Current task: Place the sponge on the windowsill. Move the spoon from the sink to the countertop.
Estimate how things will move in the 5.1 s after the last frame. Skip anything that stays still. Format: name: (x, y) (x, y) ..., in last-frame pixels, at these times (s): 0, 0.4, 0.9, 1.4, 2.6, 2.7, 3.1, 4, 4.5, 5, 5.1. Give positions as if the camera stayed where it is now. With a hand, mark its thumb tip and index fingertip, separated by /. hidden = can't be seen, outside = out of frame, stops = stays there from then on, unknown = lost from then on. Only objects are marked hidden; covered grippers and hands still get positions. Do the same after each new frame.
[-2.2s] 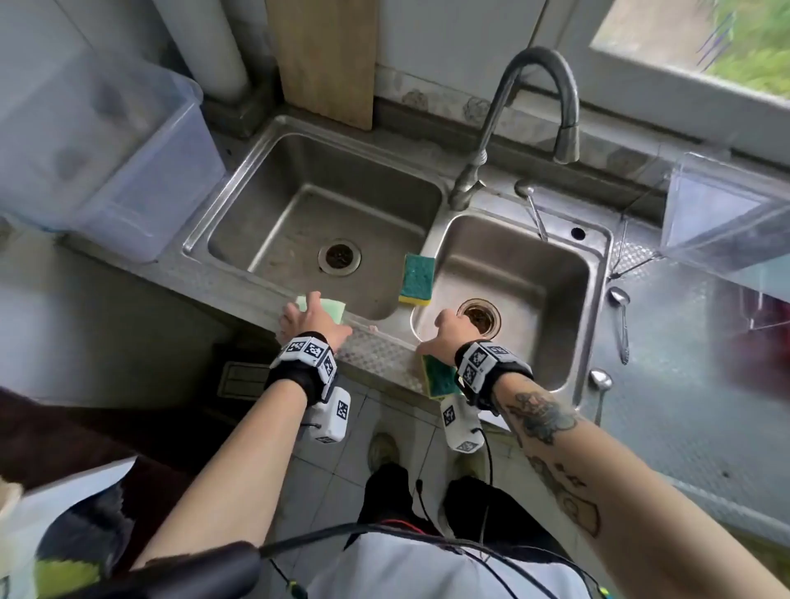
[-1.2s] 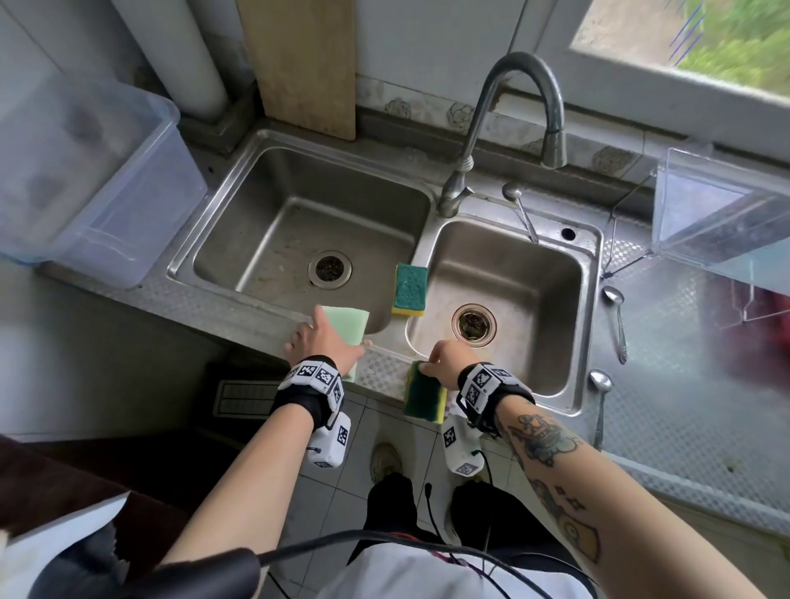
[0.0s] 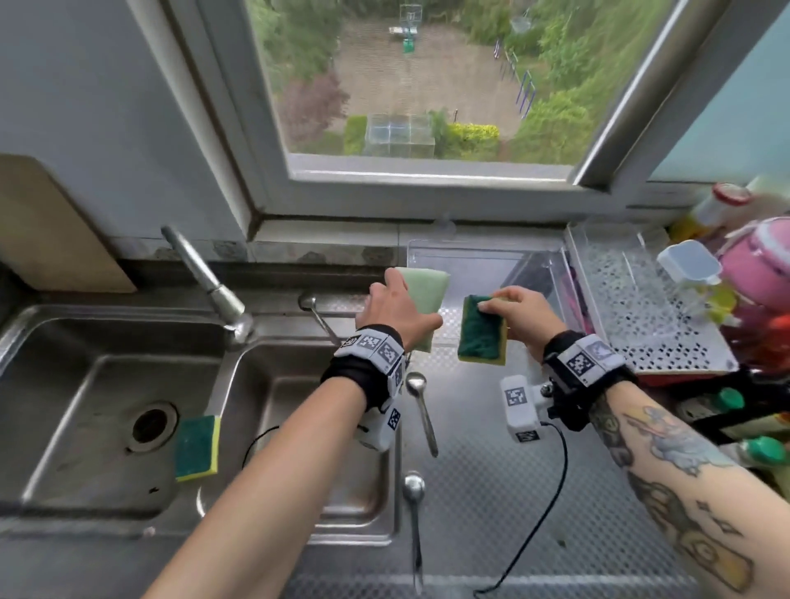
pale green sponge: (423, 296) (450, 271) (436, 262) (431, 288) stops
green and yellow sponge: (483, 330) (493, 315) (476, 277) (430, 256) (433, 268) stops
green and yellow sponge: (197, 446) (197, 446) (197, 446) (197, 446) (197, 446) (199, 446) (203, 444) (347, 364) (444, 229) (435, 242) (434, 243)
left hand: (438, 318)/(404, 290) (462, 290)/(429, 261) (454, 291)/(428, 271) (413, 295)/(399, 273) (234, 433)/(222, 407) (200, 461)/(198, 424) (182, 482)/(201, 418) (321, 421)/(312, 359) (348, 382)/(340, 351) stops
right hand: (478, 306)/(484, 302) (490, 293)/(499, 289) (467, 253)/(479, 250) (428, 229)/(440, 231) (303, 376)/(316, 363) (288, 404)/(303, 388) (290, 438)/(305, 423) (342, 370)/(362, 357) (446, 226)/(454, 233) (437, 240)/(449, 244) (436, 244)/(447, 248)

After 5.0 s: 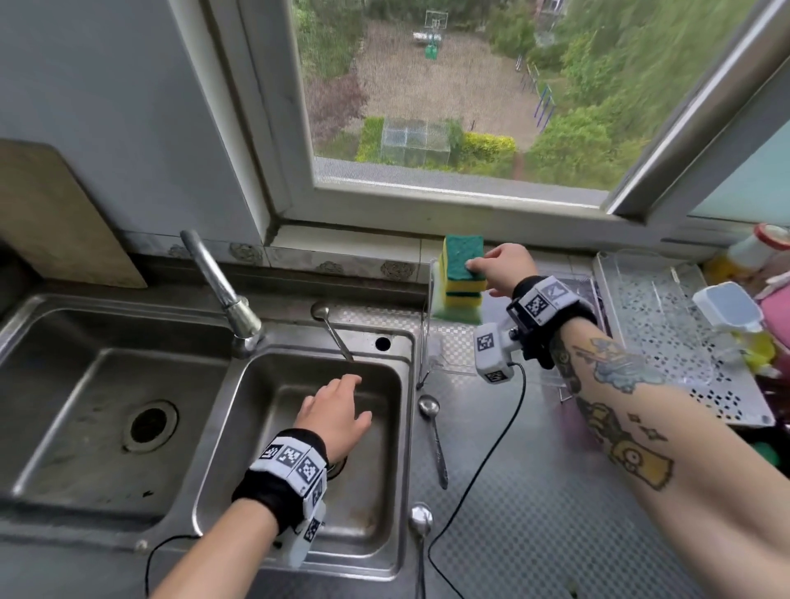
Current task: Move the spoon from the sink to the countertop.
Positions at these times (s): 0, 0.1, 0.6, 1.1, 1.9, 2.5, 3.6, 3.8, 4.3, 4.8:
metal spoon: (332, 330) (332, 330) (332, 330) (332, 330) (329, 322) (354, 353) (421, 554) (425, 555) (425, 548) (442, 532)
metal spoon: (436, 437) (436, 437) (436, 437) (436, 437) (433, 424) (445, 448) (423, 554) (425, 554) (425, 546) (441, 530)
metal spoon: (421, 550) (421, 550) (421, 550) (421, 550) (421, 550) (421, 550) (421, 550) (421, 550) (420, 543) (437, 527)
left hand: (368, 406)/(358, 375) (366, 406)/(356, 375) (354, 397)/(344, 371) (342, 379)/(338, 370) (345, 337)/(336, 347) (369, 368)/(367, 382) (428, 580)/(418, 583) (429, 581)/(419, 586) (422, 574)/(417, 577) (440, 563)/(442, 557)
right hand: (467, 263)/(479, 267) (464, 266)/(475, 271) (484, 257)/(501, 253) (433, 378)/(437, 387) (432, 447)/(437, 447) (442, 468)/(448, 474) (423, 586)/(430, 583) (435, 580)/(429, 580) (427, 560)/(424, 563) (445, 542)/(438, 545)

